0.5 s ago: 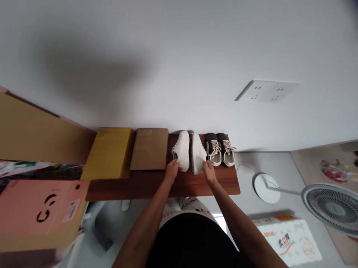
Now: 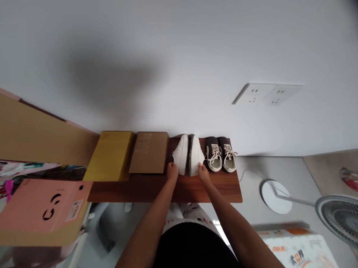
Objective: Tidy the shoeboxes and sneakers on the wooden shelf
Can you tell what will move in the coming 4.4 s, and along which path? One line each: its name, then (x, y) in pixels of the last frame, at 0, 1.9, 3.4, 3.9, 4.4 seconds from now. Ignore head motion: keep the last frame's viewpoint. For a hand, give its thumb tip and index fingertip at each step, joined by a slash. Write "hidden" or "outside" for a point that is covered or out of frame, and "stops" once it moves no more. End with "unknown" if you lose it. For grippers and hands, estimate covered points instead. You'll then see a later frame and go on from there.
yellow shoebox: (111, 156) (111, 156) (110, 157) (110, 156) (101, 158)
left hand: (176, 166)/(176, 164) (167, 192)/(169, 190) (98, 160)/(101, 154) (99, 160)/(108, 161) (82, 166)/(94, 164)
right hand: (199, 163)/(198, 166) (199, 186)/(199, 183) unknown

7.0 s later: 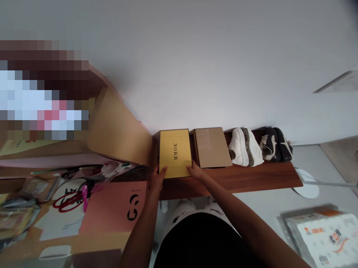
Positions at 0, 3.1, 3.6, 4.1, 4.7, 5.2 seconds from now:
right hand: (185, 166)/(187, 160) (238, 162)/(234, 151) (235, 158)/(229, 155) (227, 157)/(223, 159) (224, 154)/(221, 157) (245, 155)/(240, 154)

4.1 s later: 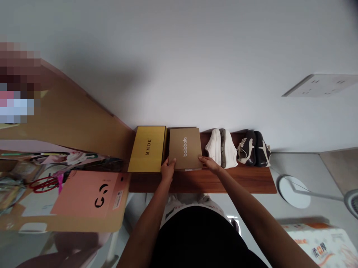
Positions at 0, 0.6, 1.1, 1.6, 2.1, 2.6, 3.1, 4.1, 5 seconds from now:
left hand: (176, 159)/(172, 156) (176, 157)/(172, 153) (186, 159)/(177, 151) (214, 165)/(208, 159) (218, 165)/(215, 160) (218, 162)/(218, 160) (218, 161)/(218, 161) (248, 165)/(243, 159) (252, 161)/(251, 160)
right hand: (198, 157)/(197, 159) (197, 155)/(196, 158) (216, 157)/(213, 156) (228, 166)/(230, 163) (229, 165)/(231, 164) (227, 164)/(226, 163) (226, 162)/(224, 163) (258, 166)/(260, 164) (263, 163)/(259, 162)

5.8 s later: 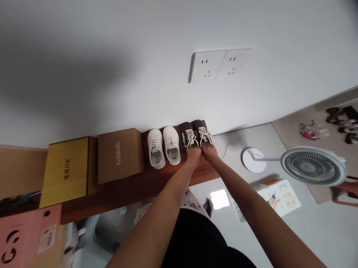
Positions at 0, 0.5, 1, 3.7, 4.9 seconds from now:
left hand: (196, 152)/(197, 151) (162, 181)/(164, 186) (66, 198)/(66, 198) (154, 163)/(156, 161) (189, 147)/(191, 146)
right hand: (204, 151)/(202, 150) (187, 180)/(188, 176) unknown

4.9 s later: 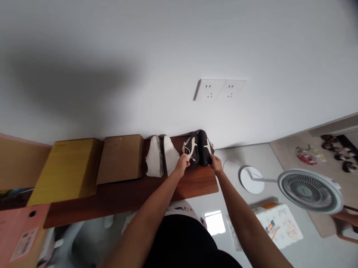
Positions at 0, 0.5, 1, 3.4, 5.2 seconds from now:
yellow shoebox: (67, 170) (67, 170) (67, 170) (59, 174) (62, 172)
right hand: (211, 155)/(210, 162) (211, 162)/(215, 162) (168, 179)/(171, 176) (71, 183)/(86, 178) (64, 191)/(82, 179)

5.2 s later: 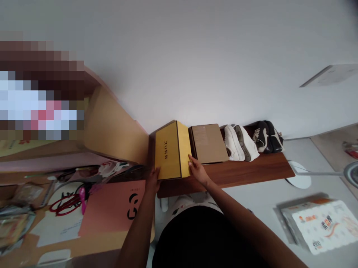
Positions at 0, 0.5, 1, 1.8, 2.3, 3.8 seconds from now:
left hand: (159, 166)/(160, 165) (162, 165)/(155, 162) (164, 165)/(158, 162) (198, 151)/(191, 149) (196, 151)/(196, 151) (201, 156)/(203, 158)
right hand: (188, 162)/(187, 156) (183, 163)/(182, 160) (182, 163)/(184, 157) (222, 149)/(223, 146) (219, 149)/(220, 148) (233, 156)/(230, 146)

